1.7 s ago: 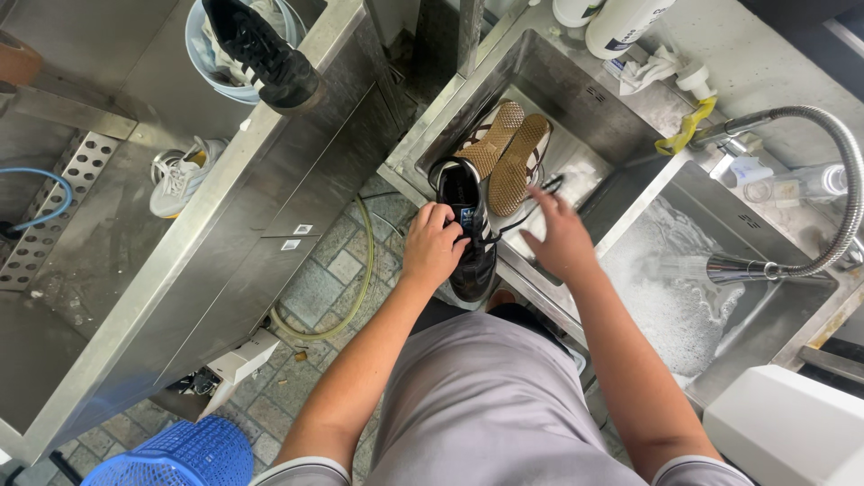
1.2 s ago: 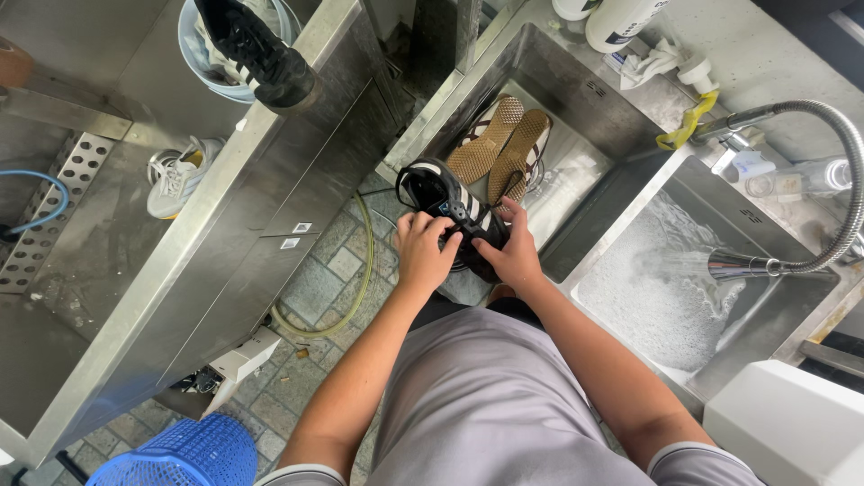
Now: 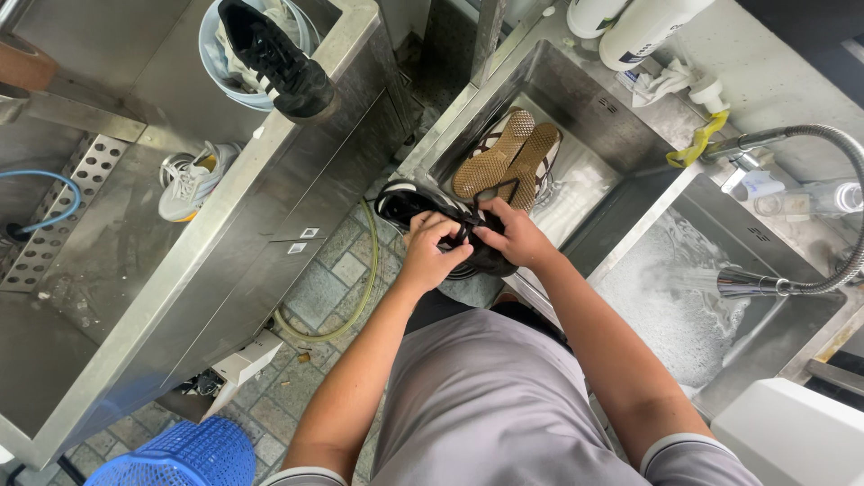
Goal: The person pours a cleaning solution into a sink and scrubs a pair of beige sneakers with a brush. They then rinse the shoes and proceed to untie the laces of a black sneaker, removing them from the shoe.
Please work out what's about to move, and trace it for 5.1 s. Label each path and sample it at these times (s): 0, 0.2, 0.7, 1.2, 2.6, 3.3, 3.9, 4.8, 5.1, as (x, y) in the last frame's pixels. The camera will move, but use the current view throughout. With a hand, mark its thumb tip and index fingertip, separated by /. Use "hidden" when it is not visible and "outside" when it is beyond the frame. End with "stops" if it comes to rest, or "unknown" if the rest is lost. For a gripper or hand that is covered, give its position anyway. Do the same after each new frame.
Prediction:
black sneaker with white stripes: (445, 223) (441, 207) (454, 218) (451, 214) (452, 199) (489, 196) (467, 197) (474, 197) (458, 213)
black shoelace: (473, 220) (464, 218) (470, 220) (467, 215) (475, 212) (497, 248) (495, 204) (451, 199) (431, 126)
left hand: (472, 251)/(461, 242) (465, 228)/(449, 231) (472, 240)/(465, 236) (465, 226)/(446, 222) (481, 223)/(456, 214) (489, 289)/(482, 281) (495, 217)/(486, 216) (430, 191)/(441, 195) (391, 109)/(394, 105)
right hand: (480, 233)/(481, 209) (466, 235)/(476, 199) (484, 214)/(485, 205) (474, 233)/(476, 202) (483, 226)/(492, 190) (528, 199)/(532, 183) (504, 221)/(509, 193) (508, 202)/(510, 181) (490, 222)/(491, 199)

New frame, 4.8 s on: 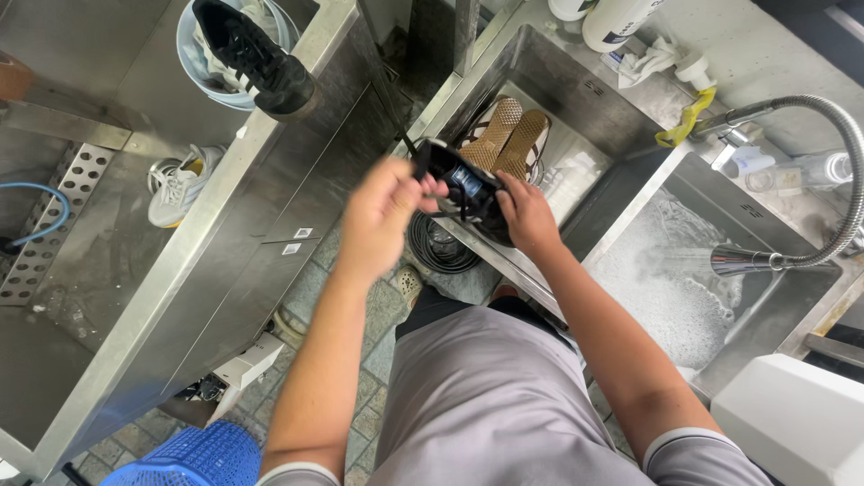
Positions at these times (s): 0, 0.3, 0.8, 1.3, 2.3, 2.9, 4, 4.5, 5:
black sneaker with white stripes: (466, 190) (451, 207) (449, 212) (441, 207) (444, 211) (443, 209) (457, 194) stops
black shoelace: (439, 189) (417, 118) (331, 219) (454, 227) (439, 240) (440, 245) (407, 260) (390, 248) (452, 223)
left hand: (417, 181)/(429, 186) (376, 101)/(379, 97) (292, 195)/(293, 187) (460, 237)/(451, 227) (446, 249)/(446, 245) (444, 251)/(446, 254) (372, 265)/(380, 278) (329, 251)/(346, 260) (454, 220)/(442, 216)
right hand: (500, 194)/(502, 172) (483, 215)/(483, 191) (476, 224)/(472, 208) (468, 231)/(464, 217) (466, 229)/(463, 214) (462, 234)/(459, 221) (472, 224)/(473, 214) stops

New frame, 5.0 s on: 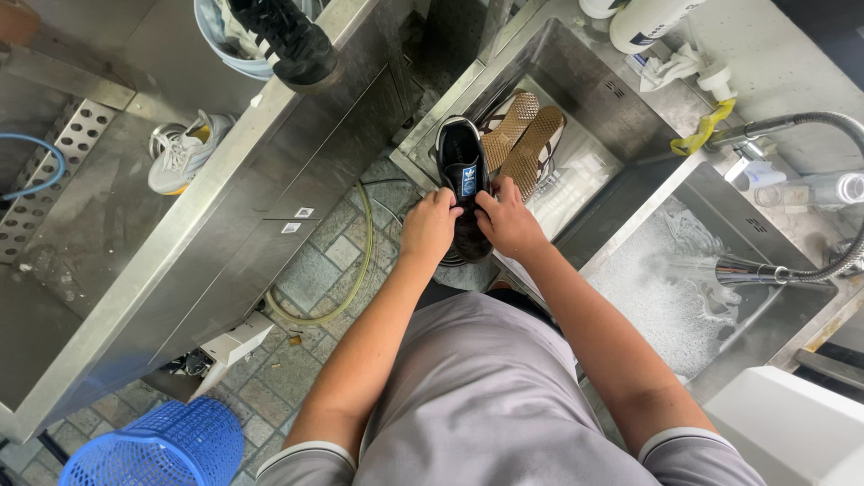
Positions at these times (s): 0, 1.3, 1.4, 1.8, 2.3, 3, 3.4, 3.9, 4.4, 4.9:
black sneaker with white stripes: (464, 182) (458, 190) (458, 187) (465, 191) (467, 196) (460, 193) (490, 219) (479, 216) (477, 218) (482, 236)
black shoelace: (460, 211) (456, 213) (455, 210) (462, 212) (466, 208) (466, 214) (482, 222) (458, 210) (457, 218) (459, 228)
left hand: (463, 208)/(450, 202) (447, 215)/(446, 205) (444, 216)/(447, 204) (451, 210)/(450, 202) (458, 219)/(443, 211) (469, 216)/(456, 215) (479, 214)/(470, 207) (447, 189)/(442, 190) (458, 216)/(456, 229) (438, 216)/(456, 209)
right hand: (477, 217)/(477, 200) (475, 223)/(460, 205) (471, 221)/(457, 205) (469, 216)/(464, 209) (481, 199)/(477, 204) (466, 233)/(486, 184) (508, 228)/(537, 171) (489, 247)/(509, 187) (479, 244)/(500, 185) (502, 263)/(506, 202)

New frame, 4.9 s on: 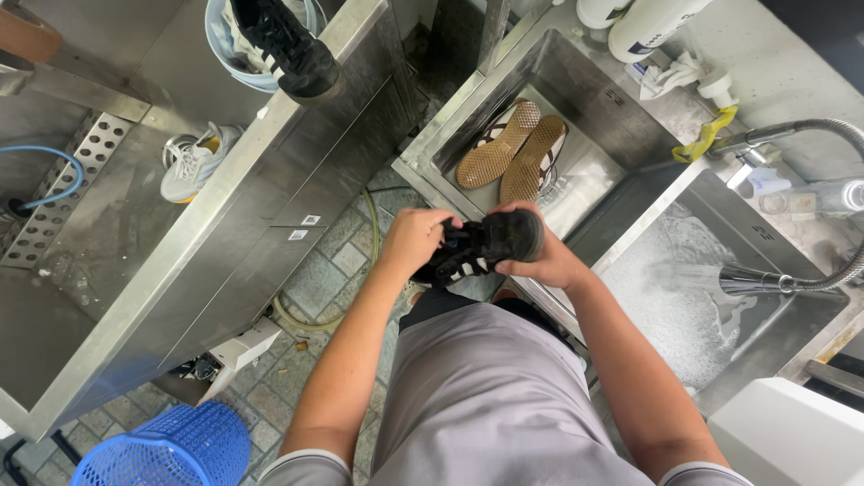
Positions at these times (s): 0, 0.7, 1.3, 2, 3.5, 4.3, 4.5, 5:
black sneaker with white stripes: (479, 244) (486, 214) (470, 235) (485, 222) (488, 240) (502, 228) (508, 219) (513, 201)
black shoelace: (456, 236) (446, 205) (421, 203) (442, 198) (433, 185) (434, 168) (434, 168) (484, 203)
left hand: (436, 225)/(453, 218) (460, 216)/(447, 223) (394, 179)/(395, 186) (462, 200)/(413, 186) (405, 163)/(398, 153) (474, 224)/(490, 197) (477, 221)/(483, 206) (500, 213)/(495, 189)
right hand: (498, 270)/(501, 210) (489, 241)/(512, 181) (487, 262)/(498, 198) (481, 250)/(509, 192) (511, 264)/(521, 197) (499, 260)/(533, 211) (510, 252)/(546, 201) (506, 242)/(546, 203)

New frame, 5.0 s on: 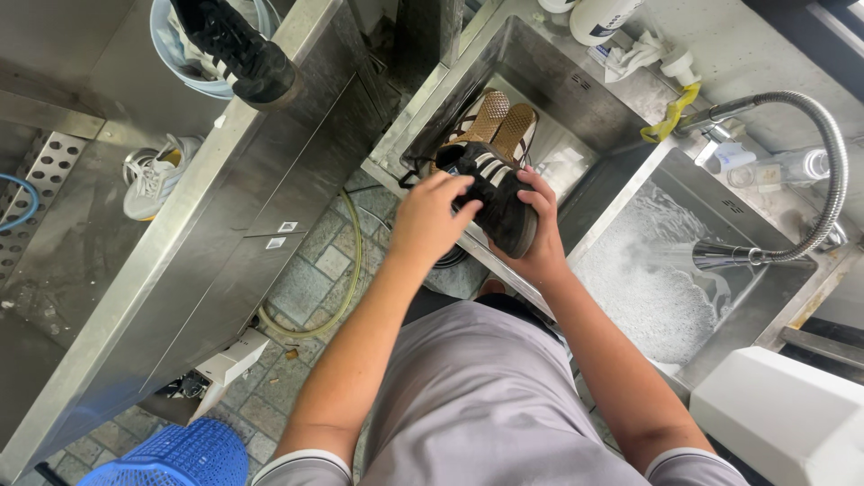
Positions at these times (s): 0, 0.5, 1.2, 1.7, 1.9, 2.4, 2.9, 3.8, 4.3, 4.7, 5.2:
black sneaker with white stripes: (489, 193) (487, 194) (482, 204) (494, 194) (502, 196) (510, 198) (490, 194) (515, 169) (587, 155) (584, 171) (542, 235)
black shoelace: (459, 197) (469, 204) (459, 216) (461, 192) (466, 189) (468, 201) (462, 195) (479, 200) (525, 221) (522, 221) (524, 162)
left hand: (477, 206)/(470, 181) (479, 209)/(471, 205) (472, 217)/(465, 210) (467, 191)/(452, 189) (489, 213)/(480, 191) (498, 228)/(480, 210) (476, 224)/(474, 200) (500, 201)/(491, 192) (495, 250)/(487, 246) (471, 248)/(462, 249) (541, 210)/(521, 213)
right hand: (485, 234)/(521, 193) (474, 249)/(506, 208) (506, 212)/(497, 184) (496, 222)/(526, 157) (523, 203)/(527, 158) (525, 203)/(529, 161) (498, 202)/(522, 163) (537, 195)/(559, 137) (589, 193)/(623, 132) (594, 196)/(617, 137) (571, 207)/(533, 193)

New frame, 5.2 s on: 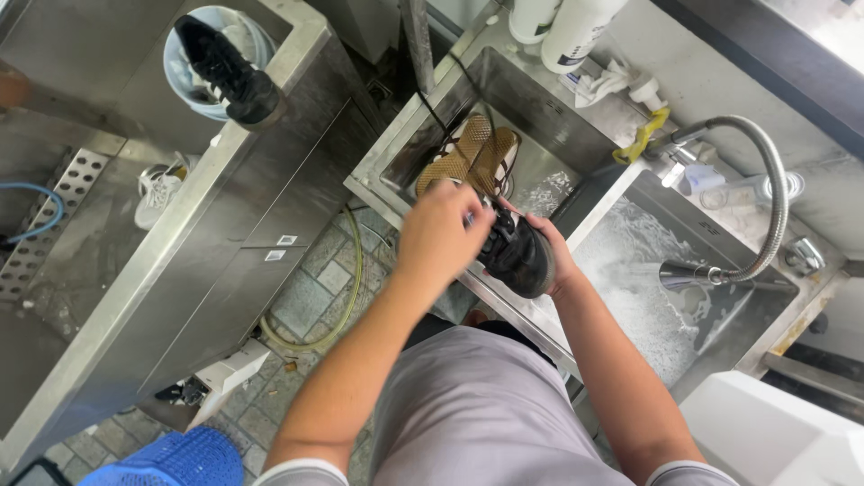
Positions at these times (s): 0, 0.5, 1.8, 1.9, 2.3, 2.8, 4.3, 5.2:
black sneaker with white stripes: (505, 243) (476, 225) (435, 231) (433, 232) (414, 226) (421, 220) (431, 211) (430, 223)
black shoelace: (470, 169) (475, 227) (436, 240) (432, 238) (425, 236) (429, 230) (453, 224) (441, 237)
left hand: (490, 215)/(472, 218) (488, 252)/(474, 247) (432, 252)/(427, 249) (431, 250)/(427, 246) (427, 250)/(420, 252) (425, 241)/(419, 242) (452, 237)/(449, 237) (442, 248)/(440, 249)
right hand: (531, 216)/(498, 203) (511, 213)/(494, 185) (467, 229)/(453, 193) (466, 232)/(453, 197) (438, 242)/(443, 207) (437, 245)/(447, 202) (469, 220)/(470, 204) (443, 237)/(457, 216)

